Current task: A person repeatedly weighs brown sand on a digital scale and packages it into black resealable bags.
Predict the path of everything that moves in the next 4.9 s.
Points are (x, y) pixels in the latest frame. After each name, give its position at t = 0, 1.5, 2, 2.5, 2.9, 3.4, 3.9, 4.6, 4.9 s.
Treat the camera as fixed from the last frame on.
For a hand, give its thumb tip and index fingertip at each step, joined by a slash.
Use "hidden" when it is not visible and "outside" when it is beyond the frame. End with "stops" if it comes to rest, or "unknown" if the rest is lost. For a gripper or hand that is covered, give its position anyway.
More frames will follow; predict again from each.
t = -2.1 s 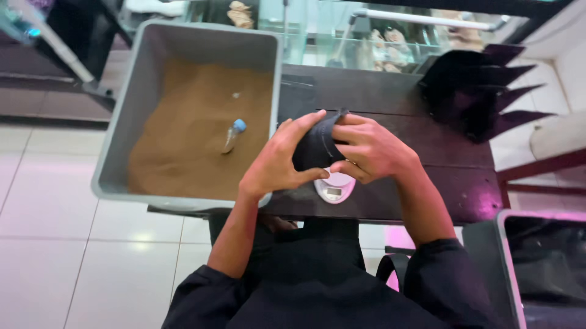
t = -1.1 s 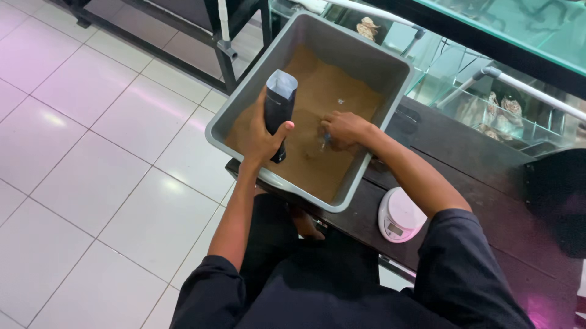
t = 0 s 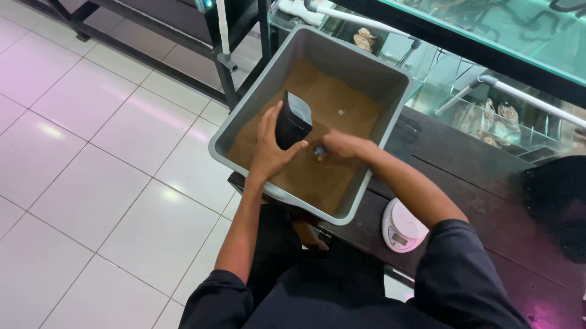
black resealable pouch: (292, 123) (304, 130) stops
clear plastic bottle scoop with blue cap: (316, 152) (325, 168) (352, 111) (344, 107) (324, 169) (356, 106) (337, 103) (337, 154) (354, 111)
left hand: (308, 144)/(281, 101) (317, 149)/(291, 107) (317, 156)/(298, 110) (315, 150)/(293, 108) (315, 149)/(292, 106) (316, 151)/(294, 109) stops
right hand: (317, 163)/(319, 157) (323, 179)/(321, 168) (361, 127)/(359, 107) (363, 114)/(354, 101) (326, 181)/(329, 170) (369, 117)/(366, 98) (354, 115)/(348, 98) (340, 163)/(340, 152) (365, 123)/(363, 103)

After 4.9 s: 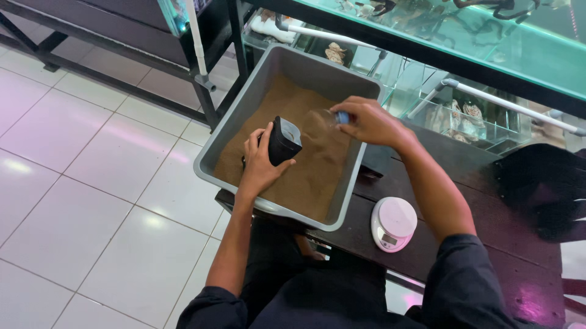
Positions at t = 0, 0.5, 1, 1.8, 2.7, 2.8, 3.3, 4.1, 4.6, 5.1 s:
clear plastic bottle scoop with blue cap: (326, 120) (309, 107) (303, 180) (299, 120) (319, 147) (323, 130) (301, 121) (312, 164) (319, 107) (314, 128)
right hand: (338, 131)/(334, 112) (326, 119)/(317, 101) (301, 191)/(308, 181) (320, 129)/(308, 112) (322, 158)/(319, 144) (332, 137)/(329, 123) (321, 129)/(311, 111) (312, 173)/(313, 164) (331, 118)/(325, 98) (333, 125)/(323, 121)

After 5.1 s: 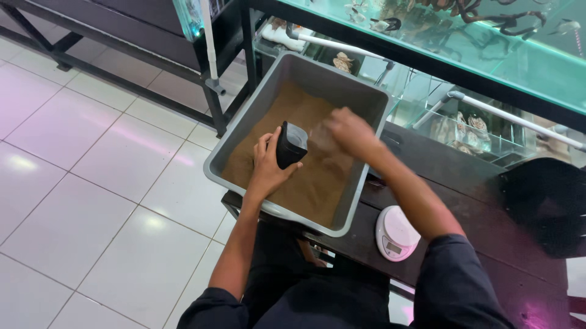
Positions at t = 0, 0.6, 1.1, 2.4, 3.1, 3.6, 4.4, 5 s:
black resealable pouch: (291, 146) (291, 146) (288, 148) (291, 146) (288, 147) (322, 145) (470, 209) (495, 265)
clear plastic bottle scoop with blue cap: (321, 134) (331, 147) (313, 119) (327, 113) (311, 180) stops
left hand: (302, 165)/(279, 126) (302, 164)/(279, 126) (302, 165)/(279, 126) (302, 165)/(279, 126) (301, 165)/(278, 127) (339, 165)/(317, 123) (486, 234)/(474, 187) (483, 261)/(486, 236)
right hand: (340, 132)/(330, 128) (332, 152)/(330, 142) (328, 126)/(321, 107) (339, 124)/(334, 102) (317, 178)/(313, 152) (309, 175)/(333, 132) (448, 227)/(473, 202) (488, 273)/(515, 261)

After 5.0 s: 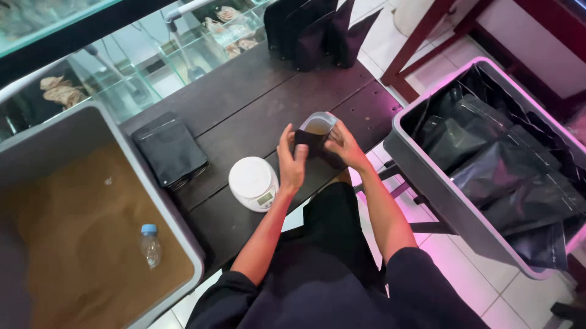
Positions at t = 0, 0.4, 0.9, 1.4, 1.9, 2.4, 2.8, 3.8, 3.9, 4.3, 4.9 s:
black resealable pouch: (314, 135) (310, 140) (316, 138) (298, 133) (238, 165) (238, 169) (237, 169) (237, 165) (225, 164) (155, 185) (128, 206)
left hand: (304, 145)/(289, 126) (295, 141)/(295, 130) (296, 142)/(294, 127) (280, 141)/(280, 139) (220, 175)/(218, 171) (216, 186)/(210, 177) (202, 196)/(201, 187) (217, 175)/(218, 173) (206, 177)/(206, 177) (139, 208)/(140, 210) (142, 219)/(135, 218)
right hand: (320, 142)/(324, 113) (317, 152)/(321, 144) (331, 143)/(332, 127) (315, 132)/(315, 130) (255, 158)/(255, 156) (269, 153)/(263, 149) (278, 156)/(272, 152) (256, 160)/(257, 160) (248, 163)/(246, 155) (198, 201)/(196, 155) (151, 215)/(131, 186)

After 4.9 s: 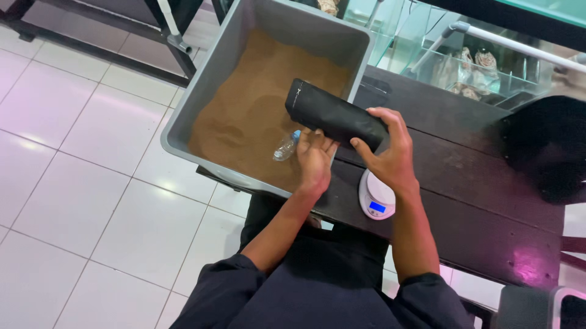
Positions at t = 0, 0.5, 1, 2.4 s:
black resealable pouch: (334, 115) (335, 116) (334, 113) (393, 168)
left hand: (319, 129)/(317, 123) (321, 128)/(319, 126) (315, 123)/(310, 117) (364, 153)/(370, 147)
right hand: (352, 138)/(371, 111) (353, 134)/(369, 107) (350, 143)/(370, 116) (419, 183)/(430, 165)

